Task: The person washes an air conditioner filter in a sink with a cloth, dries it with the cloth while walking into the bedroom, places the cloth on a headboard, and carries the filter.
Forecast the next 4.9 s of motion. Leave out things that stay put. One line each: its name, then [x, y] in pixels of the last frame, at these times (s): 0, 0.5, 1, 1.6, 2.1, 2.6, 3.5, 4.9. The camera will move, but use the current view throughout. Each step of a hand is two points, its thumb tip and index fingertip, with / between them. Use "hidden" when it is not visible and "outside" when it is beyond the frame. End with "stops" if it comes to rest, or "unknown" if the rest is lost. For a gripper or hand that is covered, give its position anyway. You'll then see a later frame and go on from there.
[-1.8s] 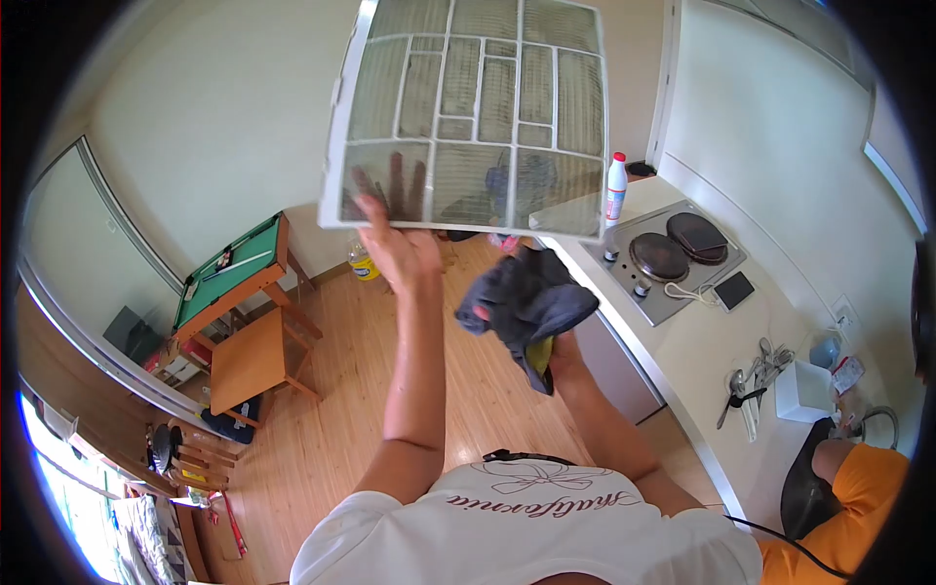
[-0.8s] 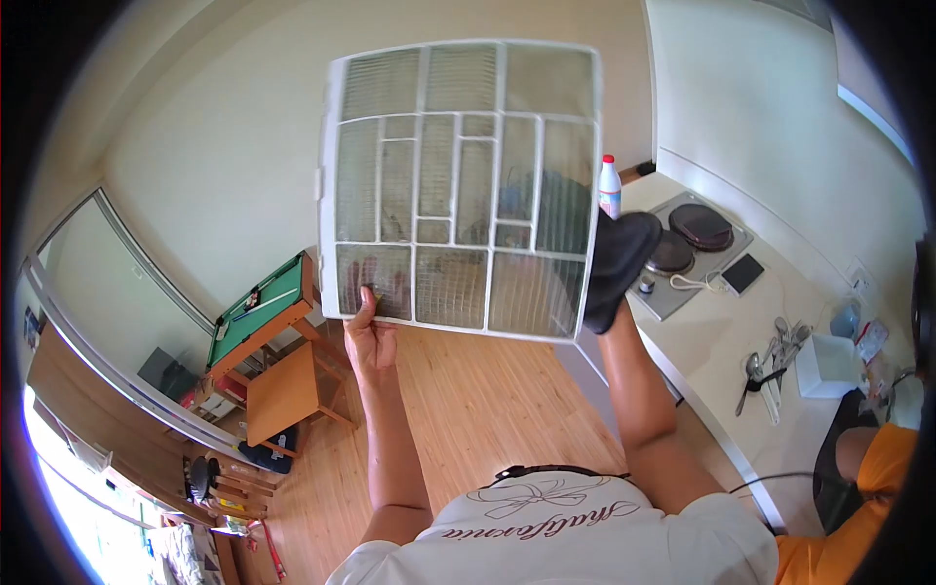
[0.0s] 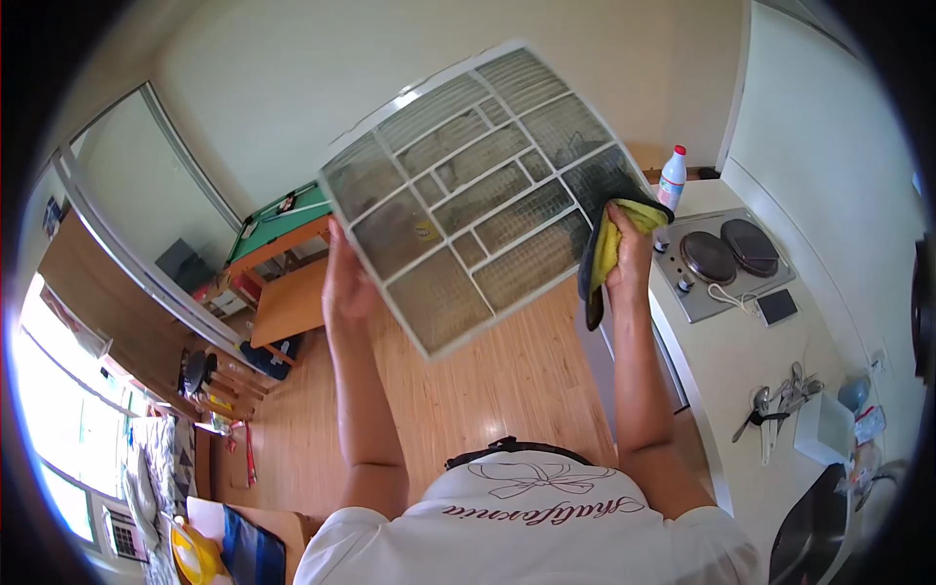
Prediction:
mesh air conditioner filter: [477, 187] [465, 206] [539, 225] [564, 199] [514, 156] [452, 113] [442, 106] [478, 186]
gray and yellow cloth: [608, 238] [597, 265] [632, 233] [531, 229] [631, 179] [512, 240] [594, 161] [626, 171]
left hand: [351, 220]/[368, 204] [388, 257]/[383, 239] [434, 248]/[430, 233] [448, 222]/[446, 207] [421, 200]/[411, 186] [405, 186]/[386, 179] [364, 204]/[347, 195] [367, 185]/[374, 175]
right hand: [608, 197]/[608, 189] [609, 218]/[606, 215] [651, 248]/[618, 226] [588, 206]/[554, 194] [647, 168]/[615, 149] [507, 223]/[498, 212] [597, 124]/[595, 119] [619, 140]/[633, 137]

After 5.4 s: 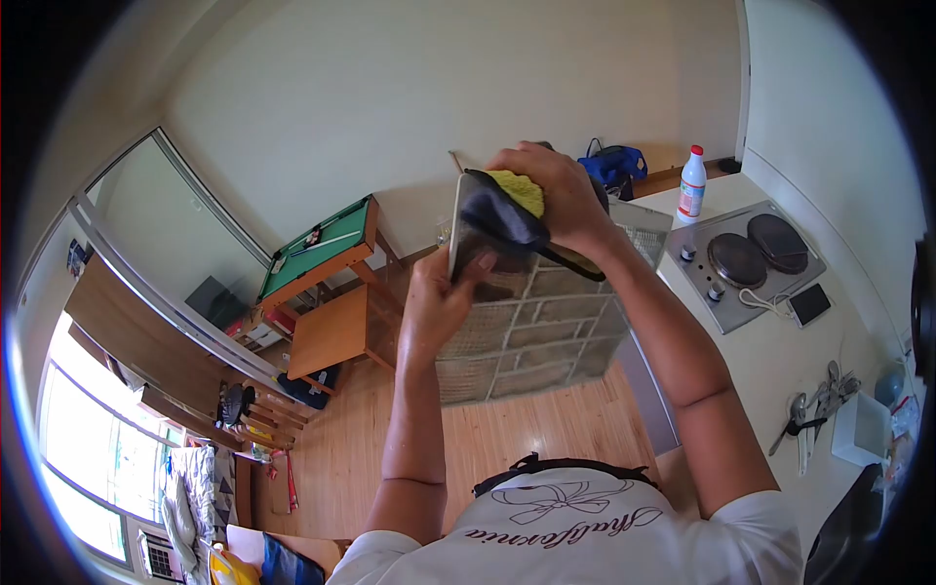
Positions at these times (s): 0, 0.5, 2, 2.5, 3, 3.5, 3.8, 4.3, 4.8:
mesh air conditioner filter: [534, 300] [524, 280] [542, 148] [495, 146] [484, 133] [506, 160] [500, 156] [493, 173] [501, 167]
gray and yellow cloth: [512, 212] [559, 207] [533, 222] [549, 208] [521, 257] [541, 140] [531, 176] [527, 169] [536, 167]
left hand: [497, 256]/[494, 251] [450, 249]/[455, 236] [413, 219]/[401, 212] [401, 216]/[387, 201] [400, 224]/[384, 215] [406, 253]/[390, 243] [395, 247]/[378, 238] [387, 250]/[367, 234] [383, 250]/[362, 236]
right hand: [493, 198]/[490, 172] [541, 180]/[533, 158] [603, 208]/[571, 199] [616, 181]/[584, 172] [591, 207]/[560, 198] [611, 177]/[581, 169] [609, 178]/[580, 171] [612, 175]/[584, 168] [607, 170]/[579, 164]

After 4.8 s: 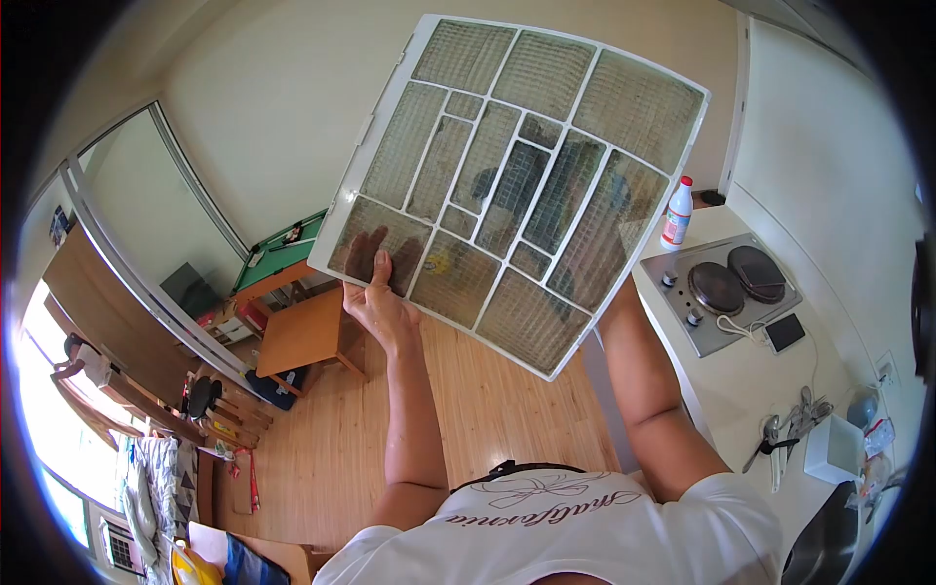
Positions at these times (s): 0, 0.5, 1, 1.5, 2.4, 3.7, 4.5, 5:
mesh air conditioner filter: [509, 178] [474, 210] [505, 229] [531, 191] [549, 177] [530, 201] [474, 189] [487, 193]
gray and yellow cloth: [538, 183] [615, 259] [661, 236] [625, 270] [581, 280] [613, 306] [532, 319] [621, 262]
left hand: [383, 248]/[363, 232] [376, 263]/[352, 247] [392, 268]/[377, 249] [535, 286]/[527, 246] [489, 253]/[462, 223] [489, 265]/[457, 234] [449, 266]/[489, 239] [396, 277]/[436, 238]
right hand: [605, 192]/[579, 184] [640, 218]/[618, 206] [654, 197]/[661, 193] [654, 232]/[640, 221] [613, 252]/[601, 240] [662, 263]/[631, 249] [519, 325]/[537, 290] [584, 285]/[587, 270]

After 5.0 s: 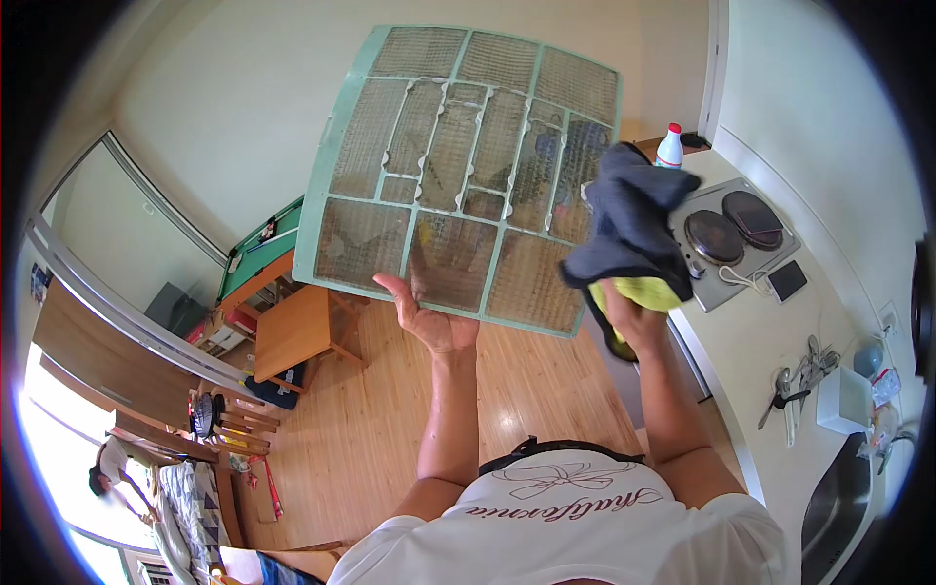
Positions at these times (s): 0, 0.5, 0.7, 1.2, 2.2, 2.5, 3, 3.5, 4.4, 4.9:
mesh air conditioner filter: [465, 165] [449, 158] [455, 163] [514, 159] [592, 160] [643, 190] [587, 184] [703, 254] [705, 318] [654, 336]
gray and yellow cloth: [633, 234] [549, 212] [543, 198] [538, 205] [594, 331] [602, 324] [551, 312] [618, 326] [628, 377] [574, 389]
left hand: [374, 278]/[413, 225] [391, 279]/[446, 207] [390, 280]/[449, 210] unknown
right hand: [592, 263]/[595, 246] [521, 210]/[539, 180] [525, 214]/[536, 183] [524, 216]/[523, 184] [602, 355]/[625, 304] [843, 475]/[853, 462] unknown

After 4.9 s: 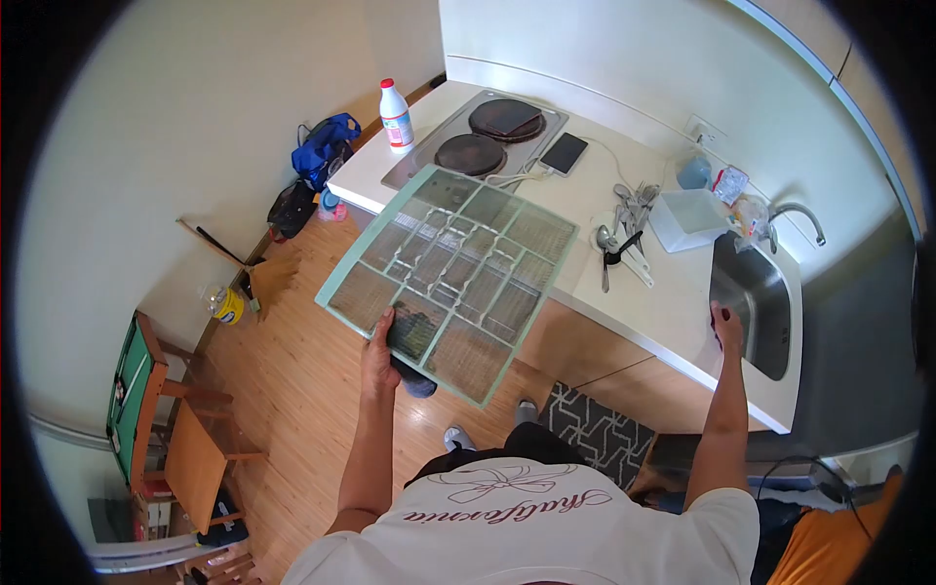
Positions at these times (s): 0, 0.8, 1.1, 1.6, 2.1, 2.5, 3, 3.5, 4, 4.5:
mesh air conditioner filter: [450, 273] [444, 281] [435, 274] [425, 273] [423, 277] [424, 277] [426, 282] [418, 282] stops
gray and yellow cloth: [414, 355] [436, 378] [436, 373] [431, 364] [428, 365] [432, 364] [429, 363] [425, 361] stops
dark maroon cloth: [718, 314] [734, 305] [723, 299] [714, 304] [711, 316] [715, 316] [713, 302] [708, 293] [704, 293] [717, 307]
left hand: [387, 310]/[393, 305] [383, 333]/[385, 322] [384, 334]/[383, 323] [381, 334]/[381, 323] [379, 334]/[377, 322] stops
right hand: [716, 306]/[725, 304] [724, 293]/[727, 291] [714, 281]/[720, 297] [706, 288]/[711, 300] [711, 313]/[702, 303] [714, 301]/[707, 297] [712, 286]/[712, 279] [710, 265]/[711, 282] [705, 273]/[704, 279] [728, 288]/[722, 286]

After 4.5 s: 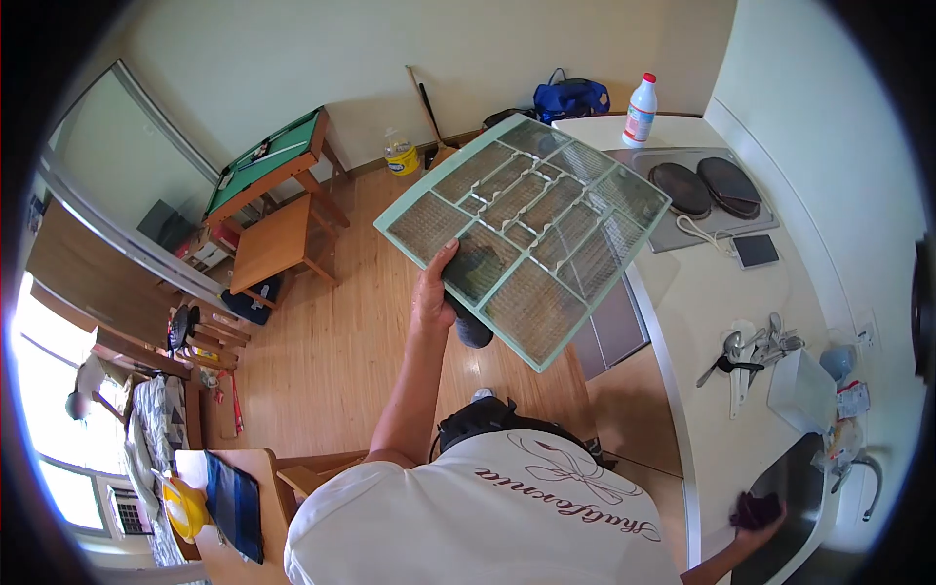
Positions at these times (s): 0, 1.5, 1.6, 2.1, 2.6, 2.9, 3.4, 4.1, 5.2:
mesh air conditioner filter: [526, 227] [537, 233] [533, 230] [534, 231] [518, 219] [508, 195] [365, 158] [290, 142] [262, 116]
gray and yellow cloth: [471, 295] [471, 295] [473, 296] [474, 299] [478, 292] [485, 279] [474, 231] [347, 160] [374, 124]
dark maroon cloth: [756, 510] [754, 498] [755, 498] [759, 502] [710, 309] [676, 282] stops
left hand: [453, 240]/[462, 233] [452, 236]/[462, 230] [454, 237]/[463, 231] [454, 238]/[464, 233] [455, 242]/[457, 235] [457, 234]/[466, 225] [366, 200]/[376, 190] [325, 158]/[326, 153] [274, 142]/[269, 140]
right hand: [779, 503]/[778, 496] [754, 486]/[749, 499] [754, 486]/[750, 499] [762, 487]/[756, 504] [717, 278]/[728, 273] [511, 295]/[519, 260] [485, 213]/[470, 213] [342, 148]/[348, 144] [369, 115]/[376, 113]

